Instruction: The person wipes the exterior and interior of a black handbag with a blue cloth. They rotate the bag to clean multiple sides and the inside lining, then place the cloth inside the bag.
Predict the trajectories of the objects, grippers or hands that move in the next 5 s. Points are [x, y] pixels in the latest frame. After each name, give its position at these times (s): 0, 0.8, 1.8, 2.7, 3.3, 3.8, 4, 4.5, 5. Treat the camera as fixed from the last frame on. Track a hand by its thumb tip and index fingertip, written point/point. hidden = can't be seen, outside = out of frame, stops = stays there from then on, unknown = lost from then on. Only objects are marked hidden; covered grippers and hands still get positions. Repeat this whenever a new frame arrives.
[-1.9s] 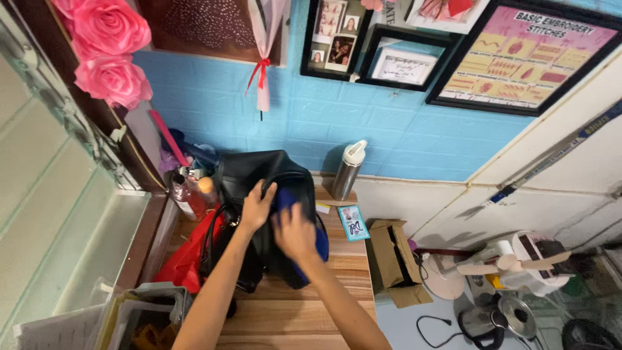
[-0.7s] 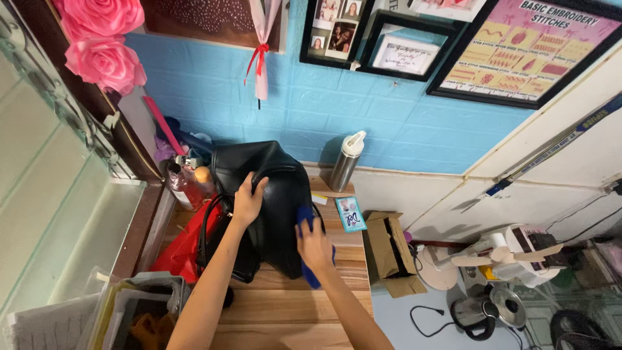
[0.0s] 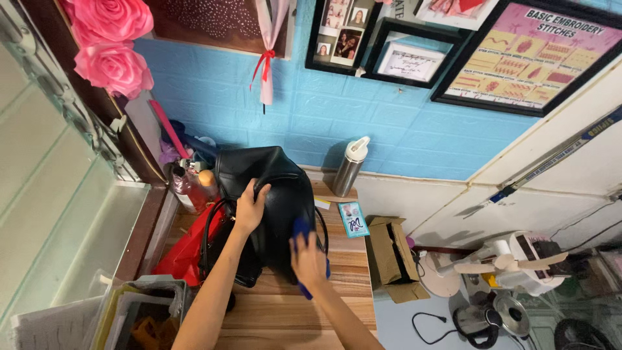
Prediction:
blue cloth: [308, 255] [304, 258] [293, 259] [303, 228] [307, 231] [297, 248] [304, 260] [288, 236] [283, 233]
left hand: [268, 187]/[263, 187] [268, 187]/[263, 187] [265, 187]/[261, 185] [261, 188]/[257, 187] [263, 189]/[259, 187] [292, 181]/[293, 164] [290, 178]/[278, 172] [285, 172]/[274, 175] [284, 175]/[275, 176]
right hand: [294, 247]/[300, 240] [291, 246]/[299, 239] [284, 250]/[293, 246] [285, 205]/[295, 200] [289, 207]/[298, 201] [285, 228]/[294, 225] [293, 241]/[303, 238] [279, 208]/[289, 206] [276, 207]/[285, 203]

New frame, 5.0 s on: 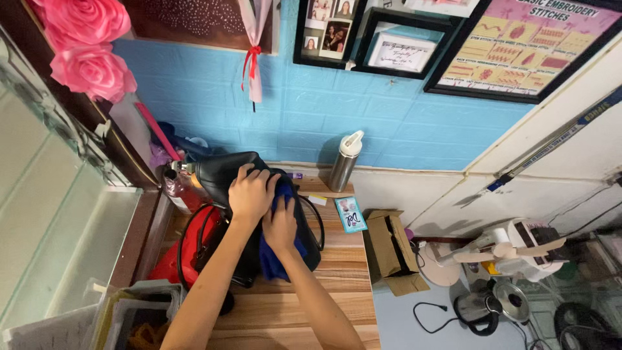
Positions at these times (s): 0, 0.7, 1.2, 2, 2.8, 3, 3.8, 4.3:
blue cloth: [279, 233] [282, 239] [281, 240] [294, 258] [299, 263] stops
left hand: [276, 175]/[267, 177] [266, 179]/[257, 181] [257, 178]/[250, 181] [264, 185]/[257, 185] [263, 187]/[255, 187] stops
right hand: [270, 207]/[280, 202] [273, 209]/[281, 210] [271, 206]/[279, 205] [287, 225]/[294, 223] [293, 232]/[295, 217] stops

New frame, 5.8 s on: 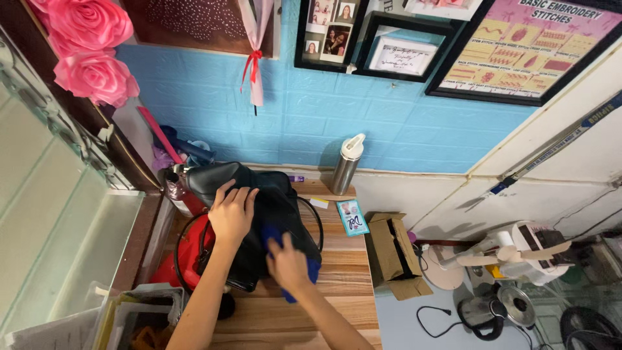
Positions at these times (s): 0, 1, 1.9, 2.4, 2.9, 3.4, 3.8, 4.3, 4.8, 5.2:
blue cloth: [290, 261] [293, 242] [276, 237] [276, 240] [299, 260] [294, 266] [303, 265] [302, 265] [303, 261] [301, 284]
right hand: [272, 259]/[272, 243] [270, 218]/[274, 201] [258, 224]/[265, 204] [257, 225]/[262, 205] [288, 239]/[295, 227] [288, 243]/[294, 226] [292, 236]/[295, 223] [291, 236]/[293, 221] [287, 237]/[289, 224] [297, 253]/[307, 240]

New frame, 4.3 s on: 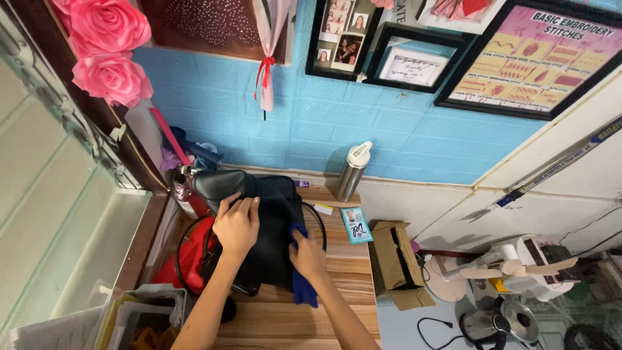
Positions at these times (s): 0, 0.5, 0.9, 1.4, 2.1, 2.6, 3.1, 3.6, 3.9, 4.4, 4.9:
blue cloth: [303, 272] [305, 268] [302, 291] [305, 293] [310, 288] [296, 271] [312, 275] [322, 285] [302, 252] [315, 276] [292, 254]
left hand: [257, 196]/[253, 201] [256, 197]/[251, 203] [257, 195]/[253, 201] [263, 191]/[258, 198] [259, 182]/[253, 194] [259, 183]/[253, 195] [259, 185]/[253, 196] [259, 186]/[254, 197] [258, 189]/[252, 199] stops
right hand: [293, 243]/[296, 228] [289, 243]/[291, 230] [298, 259]/[309, 247] [295, 284]/[306, 270] [297, 284]/[307, 271] [271, 263]/[278, 250] [303, 251]/[315, 238] [305, 288]/[311, 275] [272, 229]/[281, 223] [294, 284]/[299, 273] [251, 242]/[259, 232]

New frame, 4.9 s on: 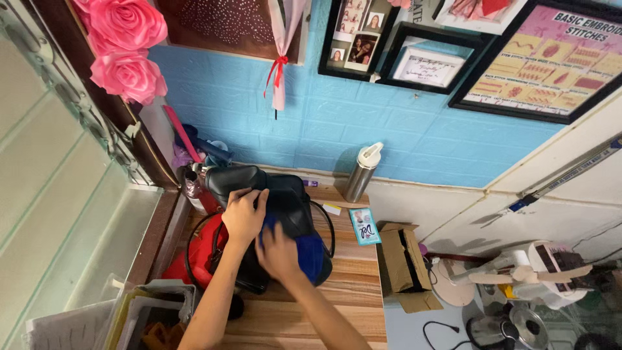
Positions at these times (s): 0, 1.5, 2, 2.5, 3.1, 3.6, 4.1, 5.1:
black leather handbag: [270, 224] [298, 210] [308, 207] [332, 216] [299, 202] [300, 201] [294, 212] [297, 210]
blue cloth: [299, 253] [318, 280] [328, 268] [360, 280] [337, 235] [316, 234] [327, 194] [338, 203]
left hand: [265, 191]/[260, 193] [337, 228]/[330, 228] [262, 191]/[239, 172] [289, 201]/[279, 186] [284, 189]/[278, 188] [282, 196]/[279, 211] [276, 200]/[275, 216] [272, 192]/[271, 213]
right hand: [259, 241]/[267, 230] [279, 244]/[302, 226] [331, 248]/[352, 226] [379, 245]/[383, 239] [309, 232]/[320, 215] [293, 230]/[302, 219] [303, 196]/[314, 192] [322, 175]/[332, 172]

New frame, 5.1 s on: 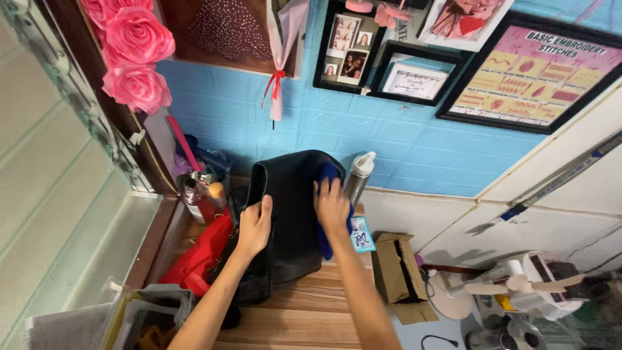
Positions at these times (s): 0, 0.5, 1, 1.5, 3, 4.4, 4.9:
blue cloth: [331, 209] [321, 251] [295, 252] [299, 247] [304, 275] [321, 255] [297, 262]
left hand: [267, 197]/[267, 217] [262, 185]/[262, 211] [263, 184]/[262, 213] [265, 186]/[263, 214] [265, 190]/[266, 213] [261, 191]/[259, 217] [265, 196]/[265, 221]
right hand: [316, 183]/[325, 180] [304, 233]/[310, 228] [283, 231]/[292, 227] [280, 244]/[284, 224] [297, 257]/[302, 244] [307, 245]/[309, 235] [281, 241]/[286, 230]

